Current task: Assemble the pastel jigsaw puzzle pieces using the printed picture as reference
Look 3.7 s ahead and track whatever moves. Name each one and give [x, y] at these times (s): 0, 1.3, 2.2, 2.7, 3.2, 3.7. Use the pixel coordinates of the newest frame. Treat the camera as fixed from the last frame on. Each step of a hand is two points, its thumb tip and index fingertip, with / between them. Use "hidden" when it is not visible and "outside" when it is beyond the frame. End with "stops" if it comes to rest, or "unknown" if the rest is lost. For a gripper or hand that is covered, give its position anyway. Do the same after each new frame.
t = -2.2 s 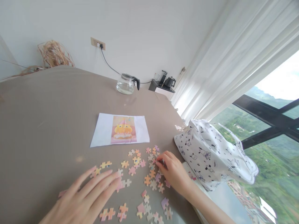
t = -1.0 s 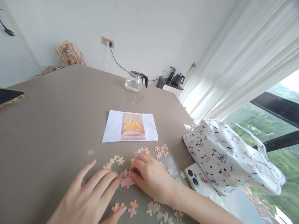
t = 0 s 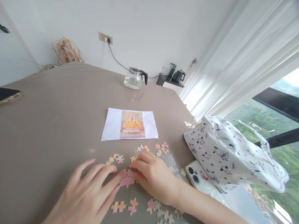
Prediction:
left hand: [114, 182]/[124, 178] [114, 182]/[125, 175] [113, 184]/[125, 181] [116, 184]/[123, 176] [121, 182]/[122, 173] [122, 182]/[121, 173]
right hand: [134, 173]/[131, 172] [136, 183]/[130, 181] [136, 182]/[130, 180] [135, 180]/[129, 179] stops

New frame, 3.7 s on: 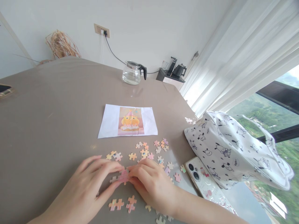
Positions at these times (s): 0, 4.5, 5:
right hand: [132, 177]/[128, 179] [197, 203]/[186, 196] [186, 182]/[176, 176]

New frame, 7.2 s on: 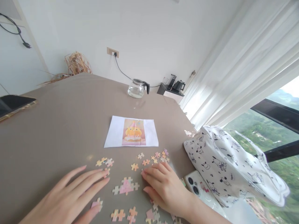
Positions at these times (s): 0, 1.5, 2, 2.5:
orange puzzle piece: hidden [146, 162] [146, 163] [126, 207]
right hand: [145, 187]/[142, 176] [154, 181]/[147, 179] [150, 162]/[148, 163] [129, 201]/[129, 199]

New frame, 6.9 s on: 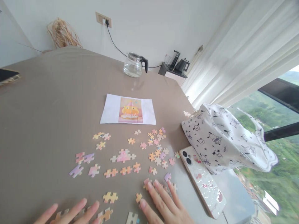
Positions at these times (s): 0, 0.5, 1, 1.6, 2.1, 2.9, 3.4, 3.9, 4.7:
yellow and pink puzzle piece: [100, 146] [100, 146] [100, 146] [100, 146] [100, 146] [118, 144] [121, 142] [124, 142] [124, 137]
pale yellow puzzle piece: [96, 136] [96, 136] [96, 136] [96, 136] [96, 136] [94, 139] [111, 143] [117, 142] hidden
right hand: outside/[138, 204] [151, 191]/[155, 149] [150, 190]/[153, 147] [104, 170]/[106, 163] [111, 151]/[108, 150] [124, 143]/[124, 145] [140, 132]/[135, 133] [135, 147]/[131, 146] [151, 146]/[150, 143]

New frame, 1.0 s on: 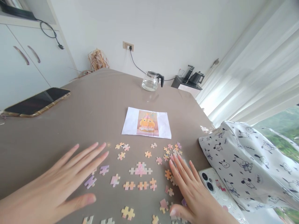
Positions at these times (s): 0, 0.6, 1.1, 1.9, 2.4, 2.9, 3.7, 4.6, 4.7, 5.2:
yellow and pink puzzle piece: [121, 156] [121, 156] [121, 156] [136, 155] [139, 154] [142, 154] [141, 148] stops
pale yellow puzzle piece: [118, 146] [118, 146] [118, 146] [116, 148] [131, 154] [135, 153] hidden [134, 147] stops
left hand: [97, 194]/[106, 156] [99, 166]/[110, 167] [99, 169]/[108, 174] [105, 167]/[118, 157] [123, 169]/[132, 163] [132, 167]/[140, 158] [134, 162]/[140, 149] [123, 156]/[128, 150] [118, 155]/[124, 149] [125, 165]/[133, 151]
right hand: [167, 213]/[170, 163] [123, 180]/[126, 174] [130, 162]/[127, 160] [141, 155]/[141, 157] [157, 145]/[152, 146] [152, 160]/[147, 159] [167, 161]/[166, 157] [169, 157]/[163, 156] [167, 160]/[162, 157] [160, 178]/[156, 163]

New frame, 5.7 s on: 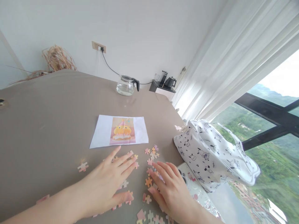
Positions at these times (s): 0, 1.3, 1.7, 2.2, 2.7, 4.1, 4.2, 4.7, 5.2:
yellow and peach puzzle piece: [135, 157] [129, 161] [130, 160] [133, 165] [133, 163] [132, 165] stops
left hand: [135, 193]/[139, 165] [113, 184]/[121, 171] [129, 180]/[130, 167] [130, 185]/[132, 170] [135, 190]/[132, 170] [132, 198]/[132, 166] [132, 202]/[133, 169] [133, 201]/[133, 169] [132, 199]/[133, 170]
right hand: [152, 185]/[149, 174] [138, 165]/[135, 169] [136, 171]/[135, 168] [139, 166]/[135, 165] [137, 166]/[137, 165] [134, 167]/[137, 165] [133, 167]/[137, 165] [133, 168]/[138, 165] [136, 167]/[133, 169]

